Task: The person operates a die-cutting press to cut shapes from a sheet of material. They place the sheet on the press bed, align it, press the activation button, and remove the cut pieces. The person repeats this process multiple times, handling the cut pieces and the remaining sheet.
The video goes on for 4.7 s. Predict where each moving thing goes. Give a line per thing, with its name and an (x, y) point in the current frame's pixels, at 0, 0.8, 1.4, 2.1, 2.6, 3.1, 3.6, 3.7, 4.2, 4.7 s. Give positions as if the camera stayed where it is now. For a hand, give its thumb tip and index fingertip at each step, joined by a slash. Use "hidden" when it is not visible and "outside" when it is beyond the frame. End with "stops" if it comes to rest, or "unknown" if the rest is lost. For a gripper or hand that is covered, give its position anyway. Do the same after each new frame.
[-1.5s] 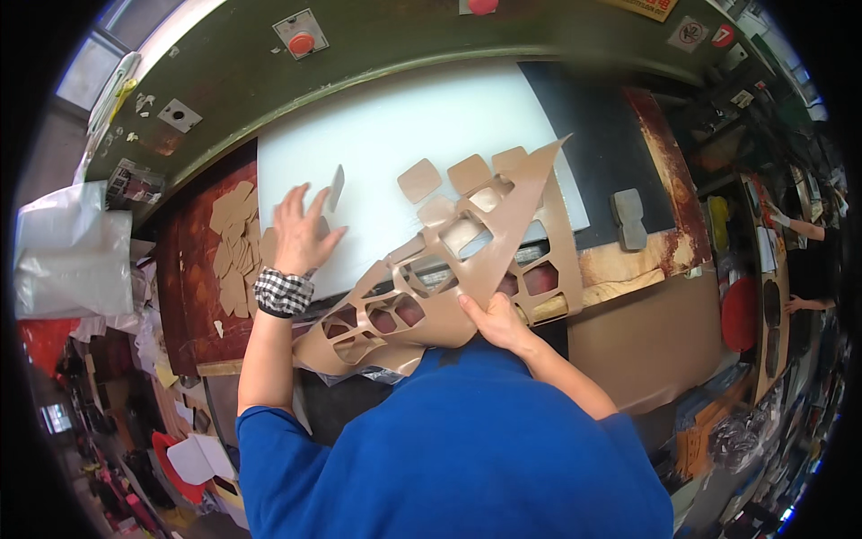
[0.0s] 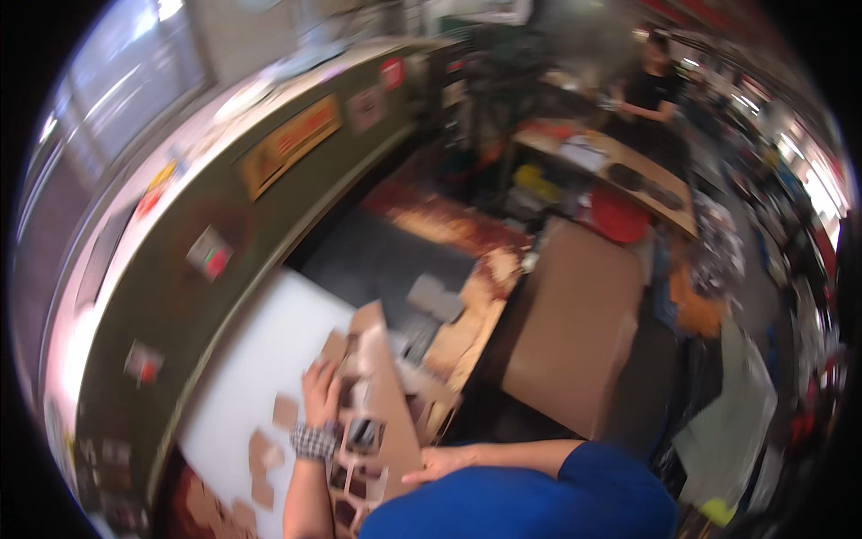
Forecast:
perforated tan sheet: (374, 424) (378, 434) (381, 443) (382, 434) (381, 459) (337, 471) hidden hidden hidden hidden
small tan cut piece: (334, 346) (307, 380) (286, 407) hidden hidden hidden hidden hidden hidden hidden
small tan cut piece: (364, 319) (364, 319) (364, 319) (279, 382) (256, 451) hidden hidden hidden hidden hidden
left hand: (336, 381)/(334, 366) (304, 394)/(288, 380) (304, 410)/(300, 407) (284, 395)/(273, 375) (294, 427)/(278, 409) (238, 515)/(219, 505) unknown
right hand: (404, 481)/(396, 476) (396, 418)/(408, 427) (414, 423)/(418, 427) (417, 428)/(420, 431) (422, 413)/(423, 414) (380, 470)/(363, 451) (462, 325)/(456, 283) (463, 328)/(446, 293) (460, 330)/(447, 294) (453, 336)/(440, 298)

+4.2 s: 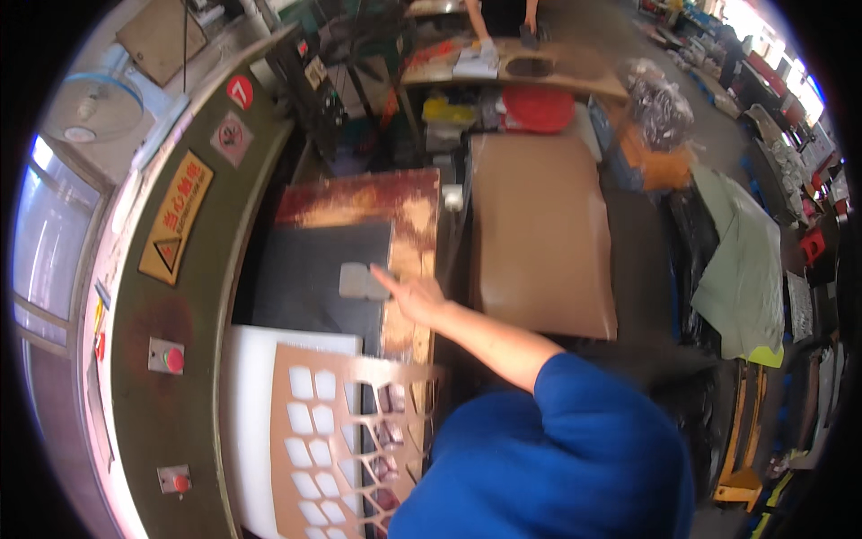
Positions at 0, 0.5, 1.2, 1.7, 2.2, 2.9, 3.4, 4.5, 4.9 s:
perforated tan sheet: hidden hidden hidden hidden hidden (360, 424) (368, 409) (472, 395) (626, 384)
right hand: (407, 297)/(376, 269) (405, 305)/(373, 276) (404, 310)/(377, 282) (403, 310)/(387, 276) (405, 320)/(382, 290) (401, 314)/(388, 285) (387, 377)/(382, 351) (628, 386)/(632, 379) (725, 440)/(725, 436)

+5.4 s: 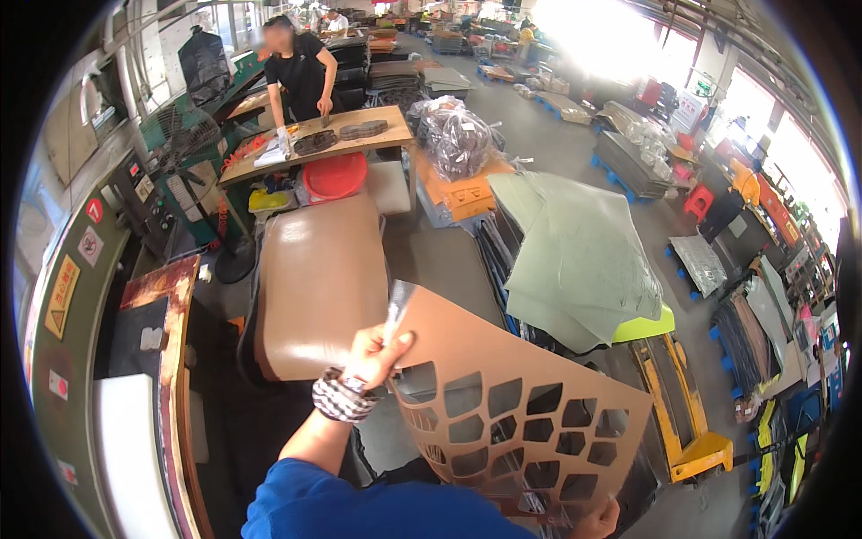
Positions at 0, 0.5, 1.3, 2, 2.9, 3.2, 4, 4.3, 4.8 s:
perforated tan sheet: (512, 411) (514, 415) (605, 472) (579, 420) stops
whole tan sheet: (321, 286) (321, 286) (321, 286) (321, 286) (315, 282) (306, 263) (354, 295) (343, 329) (285, 468)
left hand: (407, 336)/(410, 344) (494, 305)/(493, 311) (522, 440)/(522, 433) (390, 475)/(392, 478) (338, 377)/(345, 376) (305, 321)/(309, 322) (296, 326)/(294, 323) (255, 407)/(243, 408) outside
right hand: (607, 496)/(609, 495) (593, 533)/(595, 533) (688, 430)/(704, 417) (551, 483)/(550, 484) (467, 392)/(470, 394) (466, 386)/(470, 386) (503, 381)/(504, 384) (480, 353)/(480, 351) (292, 374)/(289, 370)

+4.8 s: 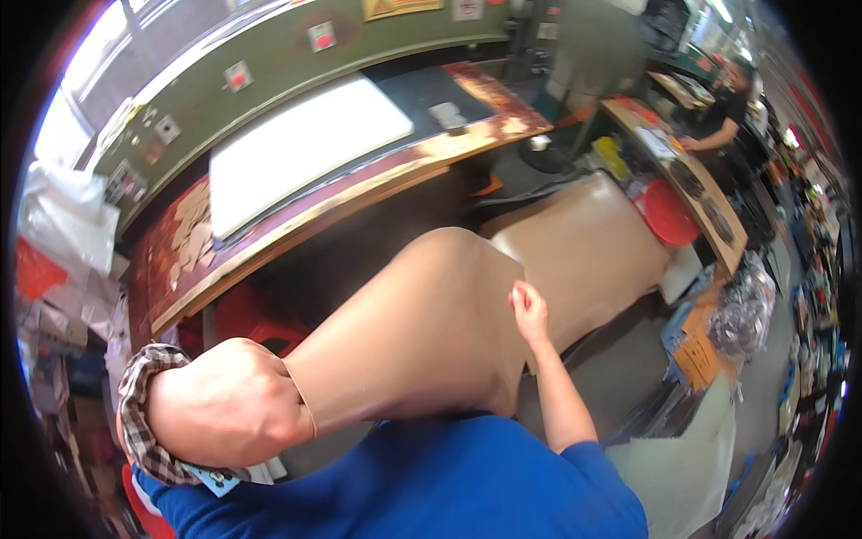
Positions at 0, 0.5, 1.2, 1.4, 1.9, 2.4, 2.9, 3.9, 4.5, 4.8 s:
whole tan sheet: (424, 330) (205, 197) (275, 223) (272, 224) (251, 146) (315, 146) (313, 144) (327, 122) (318, 126) (312, 127)
left hand: (278, 424)/(273, 418) (161, 309)/(159, 304) (200, 192)/(202, 202) (193, 160)/(193, 171) (149, 110)/(149, 118) (214, 230)/(204, 235) (207, 212)/(204, 216) (219, 197)/(213, 200) (222, 213)/(213, 214) (222, 233)/(212, 235)
right hand: (515, 294)/(515, 288) (354, 247)/(356, 237) (385, 280)/(389, 279) (389, 276)/(384, 272) (422, 259)/(423, 261) (444, 195)/(444, 198) (394, 99)/(396, 100) (383, 126)/(391, 123) (384, 129)/(390, 128) (386, 132)/(391, 128)

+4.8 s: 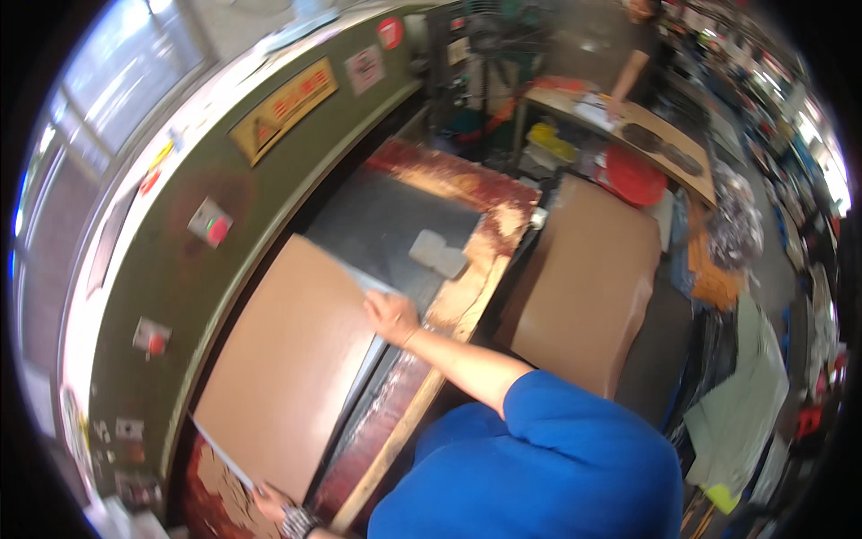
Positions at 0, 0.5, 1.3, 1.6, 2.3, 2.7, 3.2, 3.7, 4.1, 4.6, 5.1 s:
whole tan sheet: (285, 364) (287, 364) (290, 353) (288, 352) (291, 354) (290, 363) (290, 365) (292, 350) (290, 362) (295, 344) (300, 335)
left hand: (262, 483)/(252, 486) (262, 487)/(247, 488) (256, 469)/(247, 470) (256, 464)/(246, 464) (255, 467)/(243, 465) (262, 492)/(248, 490) (259, 490)/(246, 485) (259, 482)/(246, 477) (258, 495)/(247, 493) (259, 488)/(248, 484) (259, 486)/(249, 484)
right hand: (367, 307)/(369, 298) (452, 273)/(441, 251) (415, 369)/(408, 355) (415, 366)/(414, 359) (443, 259)/(449, 224) (473, 300)/(467, 267) (446, 324)/(443, 312) (430, 312)/(435, 298) (430, 281)/(444, 246) (433, 278)/(435, 249) (435, 280)/(436, 251)

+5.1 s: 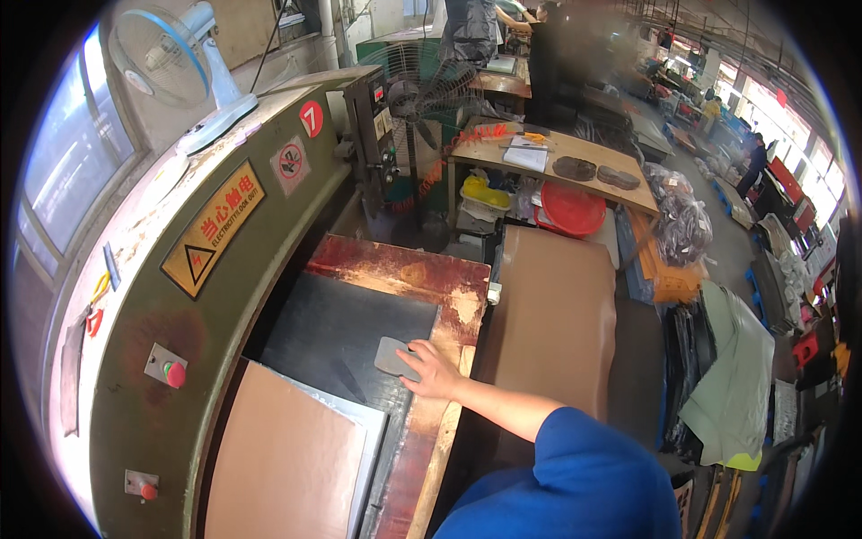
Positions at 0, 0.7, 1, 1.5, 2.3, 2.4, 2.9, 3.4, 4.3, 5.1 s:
whole tan sheet: (285, 461) (280, 473) (282, 479) (291, 487) (283, 507) (283, 507) (344, 521) stops
gray cutting die: (399, 358) (398, 359) (399, 431) (382, 467) outside outside outside outside outside outside
sliding red wooden press table: (330, 431) (330, 431) (330, 431) (330, 431) (330, 431) (330, 431) (336, 520) (341, 521) (378, 527) (364, 525)
white cutting board: (372, 438) (372, 438) (372, 438) (372, 438) (372, 438) (372, 438) (356, 523) (311, 520) (423, 519) (370, 526)
right hand: (404, 379)/(398, 351) (400, 377)/(401, 350) (410, 425)/(394, 418) (401, 463)/(380, 456) outside outside (295, 404)/(307, 347) (336, 448)/(335, 398) outside (267, 424)/(287, 356)

